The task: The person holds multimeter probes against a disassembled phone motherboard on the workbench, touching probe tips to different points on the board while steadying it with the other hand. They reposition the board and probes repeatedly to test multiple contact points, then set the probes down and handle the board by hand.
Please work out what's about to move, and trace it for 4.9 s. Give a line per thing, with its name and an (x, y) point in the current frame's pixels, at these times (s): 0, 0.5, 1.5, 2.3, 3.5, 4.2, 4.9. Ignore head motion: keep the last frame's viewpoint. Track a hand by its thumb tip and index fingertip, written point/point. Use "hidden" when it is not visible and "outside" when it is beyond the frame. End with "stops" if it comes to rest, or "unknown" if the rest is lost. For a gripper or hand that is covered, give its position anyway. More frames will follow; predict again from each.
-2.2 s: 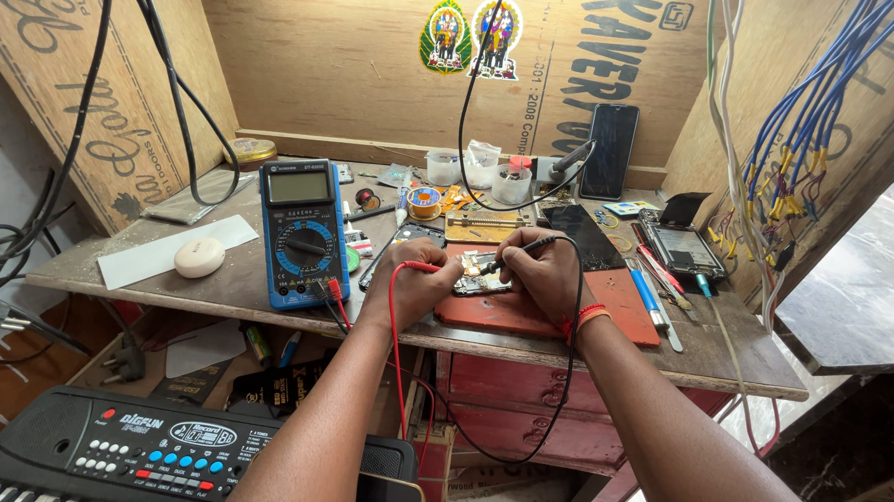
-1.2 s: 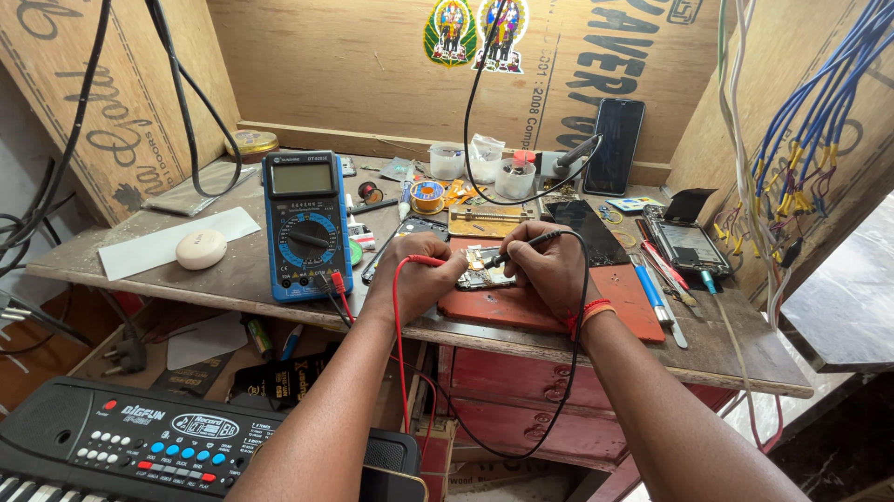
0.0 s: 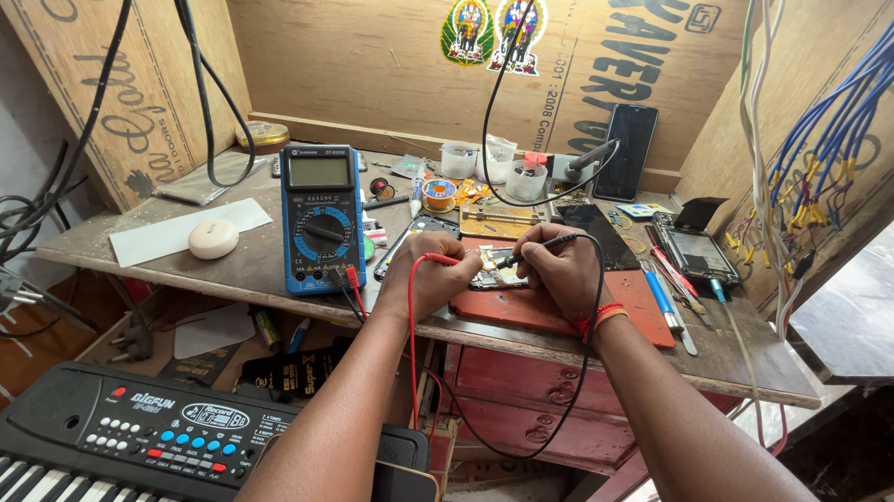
black multimeter probe: (534, 250) (536, 249) (530, 250) (556, 239) (531, 241) stops
right hand: (526, 249)/(516, 253) (525, 248)/(517, 254) (518, 249)/(511, 256) (546, 228)/(535, 235) (534, 217)/(519, 245) stops

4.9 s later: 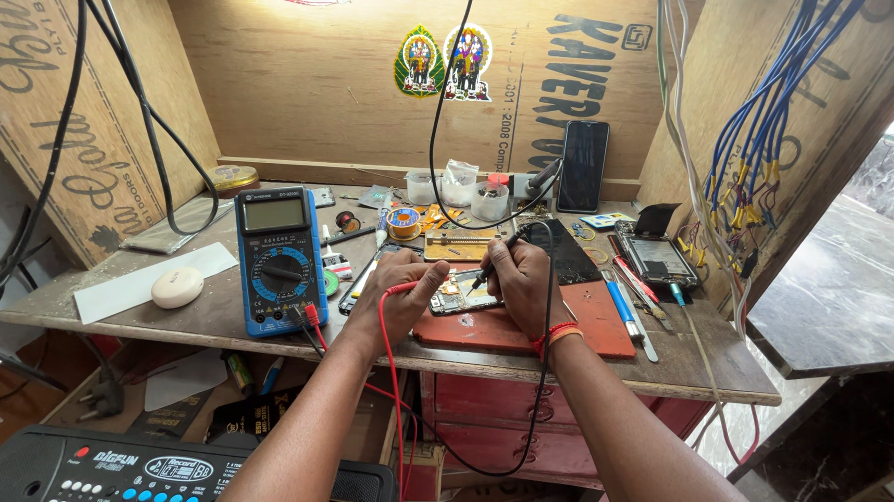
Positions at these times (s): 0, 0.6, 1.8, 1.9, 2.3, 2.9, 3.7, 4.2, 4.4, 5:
red multimeter probe: (409, 286) (419, 294) (417, 294) (417, 294) (419, 293) (420, 293) (420, 292) (419, 293) (419, 294) (433, 276)
left hand: (449, 267)/(438, 288) (448, 284)/(443, 295) (446, 284)/(445, 294) (446, 284)/(445, 294) (446, 283)/(445, 294) (447, 284)/(446, 293) (450, 282)/(445, 293) (451, 285)/(444, 295) (450, 286)/(445, 294) (452, 275)/(435, 282)
right hand: (494, 239)/(485, 270) (493, 240)/(485, 269) (492, 242)/(482, 268) (492, 243)/(483, 268) (494, 242)/(484, 268) (493, 242)/(485, 269) (497, 242)/(488, 269) (493, 244)/(485, 271) (493, 243)/(485, 270) (474, 272)/(466, 254)

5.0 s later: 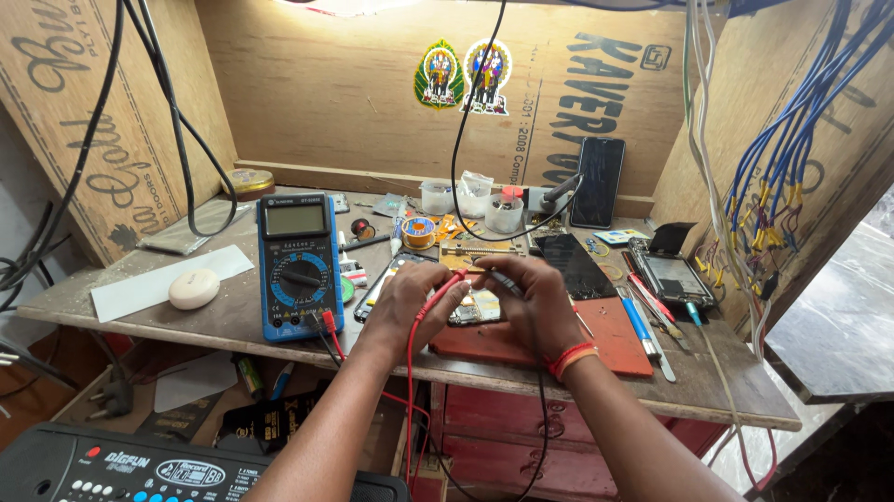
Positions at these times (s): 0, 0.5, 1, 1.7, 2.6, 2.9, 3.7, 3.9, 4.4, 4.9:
red multimeter probe: (447, 286) (455, 293) (455, 298) (450, 302) (363, 253) (362, 255) (360, 261) (358, 271) (354, 294) (354, 294)
black multimeter probe: (500, 278) (465, 287) (480, 297) (454, 301) (374, 256) hidden hidden hidden (368, 282) (368, 282)
left hand: (466, 286)/(448, 292) (454, 308)/(461, 289) (460, 310)/(459, 290) (461, 302)/(451, 285) (382, 272)/(387, 277) (383, 279)/(378, 283) (371, 286)/(367, 282) (371, 279)/(370, 281) (473, 313)/(451, 267) (477, 327)/(451, 277)
right hand: (488, 284)/(480, 266) (471, 297)/(465, 270) (485, 298)/(476, 277) (473, 303)/(463, 271) (487, 280)/(493, 276) (488, 278)/(495, 276) (490, 274)/(498, 275) (491, 275)/(498, 276) (499, 264)/(506, 275) (492, 271)/(499, 284)

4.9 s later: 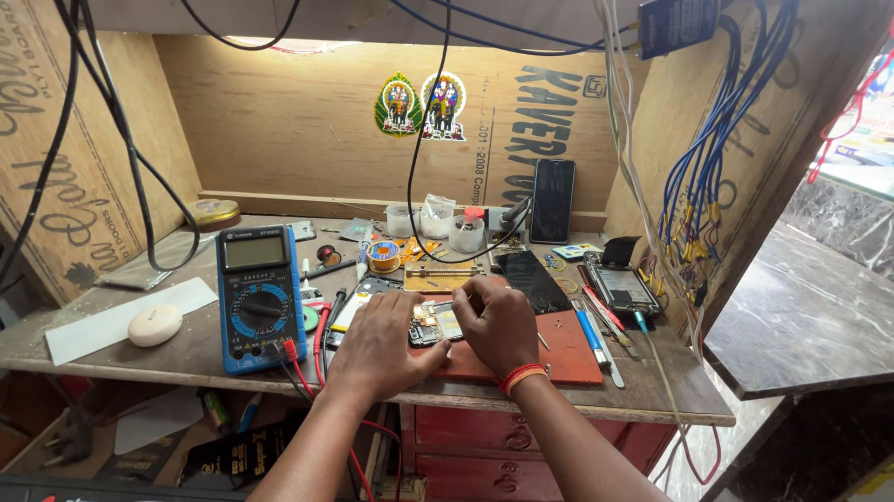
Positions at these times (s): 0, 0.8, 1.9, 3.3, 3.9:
phone frame with motherboard: (440, 321) (461, 318) (461, 321) (467, 327) (468, 327)
red precision screwdriver: (539, 335) hidden (555, 269) (577, 282) (575, 283)
left hand: (443, 346)/(416, 298) (438, 347)/(405, 291) (430, 352)/(411, 285) (416, 329)/(408, 293) (411, 324)/(410, 297)
right hand: (455, 291)/(463, 302) (498, 287)/(507, 290) (556, 262)/(556, 265) (579, 265)/(583, 272) (577, 265)/(582, 272)

